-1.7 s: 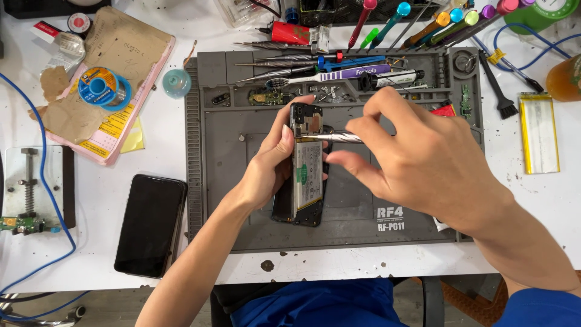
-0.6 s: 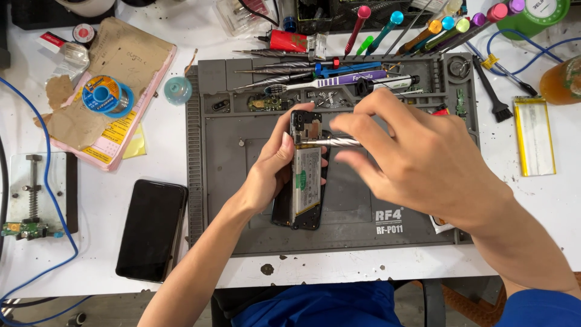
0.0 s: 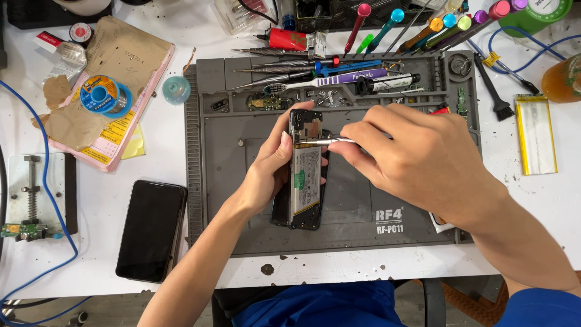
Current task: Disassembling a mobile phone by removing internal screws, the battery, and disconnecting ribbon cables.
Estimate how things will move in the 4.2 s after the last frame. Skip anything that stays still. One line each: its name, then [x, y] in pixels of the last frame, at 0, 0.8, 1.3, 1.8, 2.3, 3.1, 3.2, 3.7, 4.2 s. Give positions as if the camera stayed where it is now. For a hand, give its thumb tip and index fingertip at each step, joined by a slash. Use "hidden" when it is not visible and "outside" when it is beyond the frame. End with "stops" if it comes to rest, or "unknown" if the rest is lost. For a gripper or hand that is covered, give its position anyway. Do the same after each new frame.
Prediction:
opened phone body: [306, 169] [297, 161] [292, 156] [291, 157] [292, 157] [274, 152] [276, 152] [286, 156] [297, 165]
phone battery with green pull tab: [306, 179] [297, 168] [292, 167] [291, 169] [291, 167] [277, 163] [279, 164] [287, 165] [296, 175]
silver precision screwdriver: [334, 141] [352, 124] [405, 85] [394, 111] [387, 113] [356, 128] [353, 136] [338, 144] [339, 151]
small metal bracket strip: hidden [298, 131] [292, 128] [292, 131] [292, 129] [272, 123] [275, 123] [285, 128] [293, 137]
left hand: [289, 134]/[312, 107] [271, 122]/[318, 126] [262, 118]/[313, 121] [263, 119]/[314, 123] [264, 119]/[313, 122] [239, 117]/[294, 115] [244, 114]/[299, 115] [256, 120]/[307, 124] [268, 125]/[317, 130]
right hand: [334, 141]/[358, 137] [359, 112]/[369, 124] [416, 75]/[419, 69] [400, 116]/[400, 107] [398, 120]/[396, 109] [356, 144]/[358, 140] [346, 158]/[346, 150] [337, 149]/[332, 143] [319, 136]/[313, 134]

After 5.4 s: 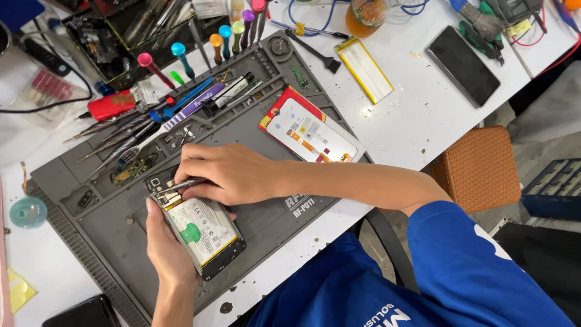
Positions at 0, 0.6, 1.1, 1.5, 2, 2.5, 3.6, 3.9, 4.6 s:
opened phone body: [196, 223] [193, 226] [219, 202] [202, 214] [202, 209] [191, 217] [152, 218] [177, 215] [183, 216]
phone battery with green pull tab: [202, 229] [199, 236] [224, 213] [209, 223] [209, 219] [198, 228] [160, 226] [182, 224] [189, 225]
silver precision screwdriver: [180, 186] [173, 202] [212, 182] [192, 192] [179, 193] [171, 211] [200, 158] [205, 153] [198, 168]
left hand: [152, 202]/[201, 188] [149, 208]/[178, 188] [182, 181]/[228, 170] [153, 204]/[191, 167] [145, 203]/[183, 167] [117, 218]/[169, 171] [90, 206]/[155, 174] [121, 198]/[180, 171] [127, 203]/[174, 166]
right hand: [185, 194]/[182, 184] [179, 210]/[173, 197] [195, 188]/[191, 184] [177, 197]/[175, 194] [177, 192]/[175, 188] [168, 213]/[169, 199] [192, 184]/[179, 169] [186, 169]/[187, 167] [185, 187]/[183, 182]

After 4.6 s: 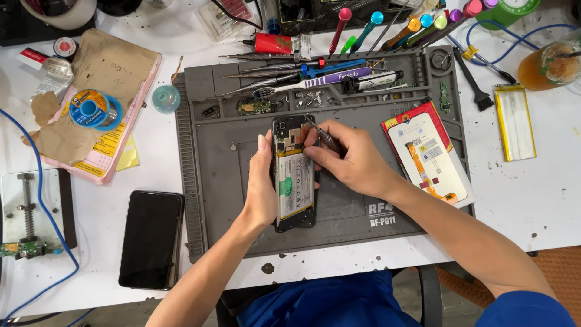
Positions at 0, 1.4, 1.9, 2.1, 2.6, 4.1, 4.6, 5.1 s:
opened phone body: [294, 174] [282, 166] [294, 173] [295, 171] [283, 168] [290, 173] stops
phone battery with green pull tab: [295, 184] [284, 177] [293, 186] [294, 184] [286, 178] [292, 183] stops
silver precision screwdriver: [326, 138] [366, 151] [354, 150] [346, 158] [378, 106] [389, 43] [391, 31] [379, 30]
left hand: [262, 137]/[306, 126] [244, 131]/[302, 128] [265, 133]/[318, 132] [262, 133]/[315, 135] [246, 131]/[302, 127] [294, 162]/[300, 136] stops
right hand: [306, 149]/[305, 144] [322, 167]/[327, 161] [314, 152]/[318, 148] [308, 160]/[308, 154] [376, 109]/[369, 92] [379, 31]/[393, 24] [387, 18]/[382, 19] [384, 33]/[374, 3]

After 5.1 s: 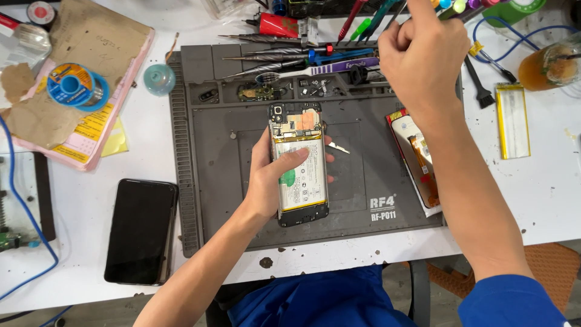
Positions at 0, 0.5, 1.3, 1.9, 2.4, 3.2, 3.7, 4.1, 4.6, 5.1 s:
opened phone body: [299, 164] [298, 163] [277, 147] [277, 148] [279, 151] [279, 144] [282, 149] [276, 146] [285, 144] [297, 140]
phone battery with green pull tab: [300, 174] [298, 173] [287, 159] [288, 159] [290, 162] [290, 157] [294, 161] [289, 157] [297, 160] [307, 153]
left hand: [307, 152]/[309, 127] [260, 128]/[302, 116] [263, 152]/[269, 120] [262, 154]/[270, 118] [261, 157]/[275, 115] [262, 167]/[265, 111] [272, 174]/[270, 115] [263, 168]/[263, 114] [285, 139]/[269, 110] [300, 145]/[287, 135]
right hand: [401, 22]/outside [297, 173]/[293, 151] [287, 175]/[287, 175] [285, 172]/[286, 166] [286, 174]/[289, 167] [289, 186]/[301, 153] [289, 182]/[295, 181] [290, 190]/[293, 195] [307, 167]/[299, 157] [316, 167]/[311, 165]

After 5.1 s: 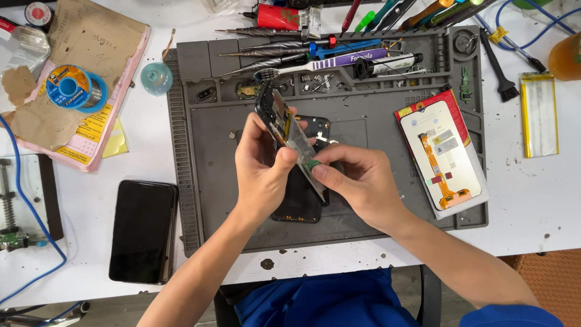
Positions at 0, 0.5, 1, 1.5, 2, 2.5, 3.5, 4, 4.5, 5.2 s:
opened phone body: [292, 143] [298, 142] [322, 120] [323, 122] [315, 125] [314, 139] [302, 147] [305, 161] [315, 164] [315, 177]
phone battery with green pull tab: [303, 156] [308, 156] [331, 137] [334, 133] [325, 136] [322, 149] [315, 159] [317, 172] [323, 175] [322, 186]
left hand: [293, 151]/[283, 137] [283, 150]/[297, 126] [311, 143]/[291, 136] [312, 146]/[304, 154] [314, 141]/[295, 122] [311, 143]/[315, 128] [321, 169]/[308, 120] [326, 174]/[314, 122] [336, 180]/[322, 126] [326, 187]/[329, 142]
right hand: [314, 171]/[309, 168] [308, 175]/[309, 173] [318, 148]/[319, 151] [328, 151]/[328, 148] [315, 158]/[317, 153] [323, 161]/[321, 157] [331, 171]/[331, 176] [330, 185]/[324, 178] [319, 185]/[338, 206] [315, 199]/[339, 220]

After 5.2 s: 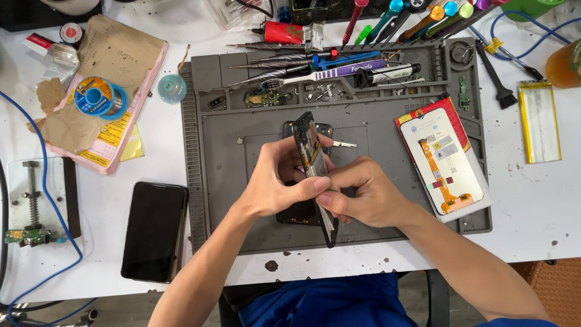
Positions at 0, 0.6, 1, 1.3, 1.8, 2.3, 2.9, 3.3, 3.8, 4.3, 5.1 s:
opened phone body: [316, 178] [275, 180] [274, 176] [283, 182] [287, 176] [292, 174] [300, 179] [239, 152] [240, 148] [250, 149] [248, 156]
phone battery with green pull tab: [322, 186] [336, 170] [330, 163] [338, 170] [337, 161] [337, 155] [342, 165] [429, 148] [375, 157] [353, 181] [358, 182]
left hand: [326, 186]/[330, 146] [283, 171]/[279, 115] [267, 178]/[287, 133] [276, 194]/[306, 134] [284, 194]/[305, 128] [293, 193]/[306, 131] [300, 197]/[319, 143] [208, 156]/[275, 107] [195, 141]/[283, 98] [217, 139]/[290, 103] [196, 134]/[298, 117]
right hand: [315, 198]/[339, 219] [365, 149]/[381, 172] [356, 137]/[364, 155] [348, 164]/[325, 142] [330, 165]/[329, 142] [331, 161]/[333, 123] [340, 171]/[346, 139] [402, 150]/[422, 140] [374, 148]/[365, 149] [340, 209]/[332, 178] [335, 150]/[340, 145]

